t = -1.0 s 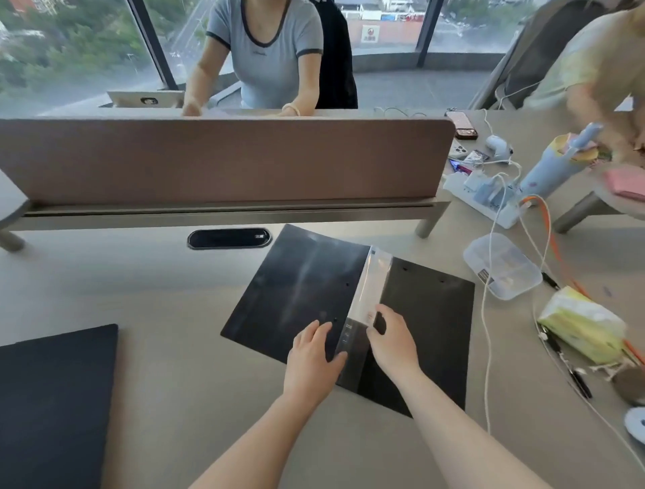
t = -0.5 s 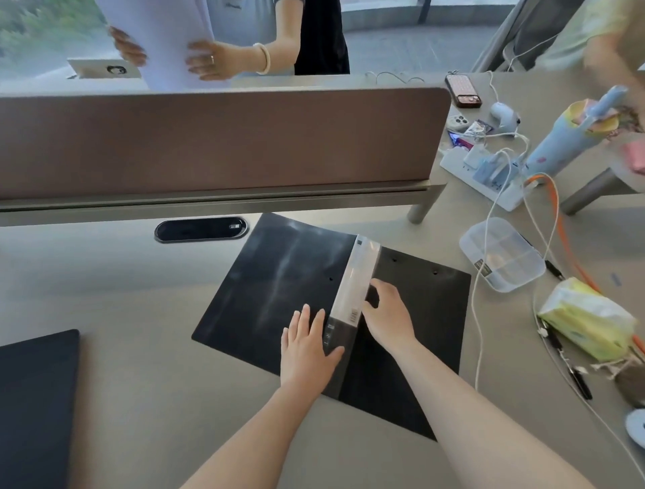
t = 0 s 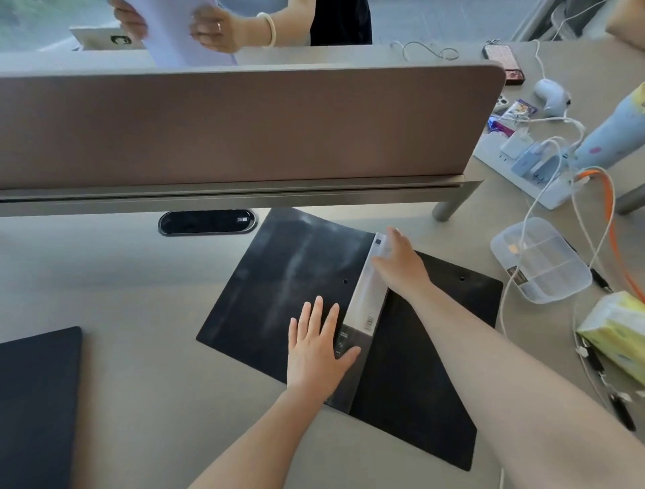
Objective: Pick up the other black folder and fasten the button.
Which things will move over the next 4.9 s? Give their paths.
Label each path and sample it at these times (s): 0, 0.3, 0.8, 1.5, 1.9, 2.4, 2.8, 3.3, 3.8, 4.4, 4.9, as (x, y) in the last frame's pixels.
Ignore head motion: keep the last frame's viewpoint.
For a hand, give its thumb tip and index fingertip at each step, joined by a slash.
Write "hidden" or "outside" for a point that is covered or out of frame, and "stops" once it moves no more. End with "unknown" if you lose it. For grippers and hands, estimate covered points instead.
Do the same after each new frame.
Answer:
black folder with gray spine label: (358, 328) (355, 331) (347, 358) (208, 479) (7, 419) (25, 447) outside outside outside outside (43, 454)
black folder with gray spine label: (36, 413) (36, 413) (36, 413) (36, 413) (36, 413) (36, 413) (36, 413) hidden hidden outside outside
left hand: (356, 340)/(335, 298) (353, 343)/(329, 299) (349, 342)/(314, 292) (213, 379)/(198, 404) outside outside outside outside outside outside outside
right hand: (376, 252)/(384, 229) (375, 239)/(382, 228) (358, 247)/(368, 255) (152, 285)/(142, 290) (172, 297)/(211, 258) (144, 376)/(127, 374) (87, 420)/(64, 427) (52, 428)/(42, 435) (42, 430)/(67, 401) (54, 444)/(39, 435) (135, 427)/(140, 400)

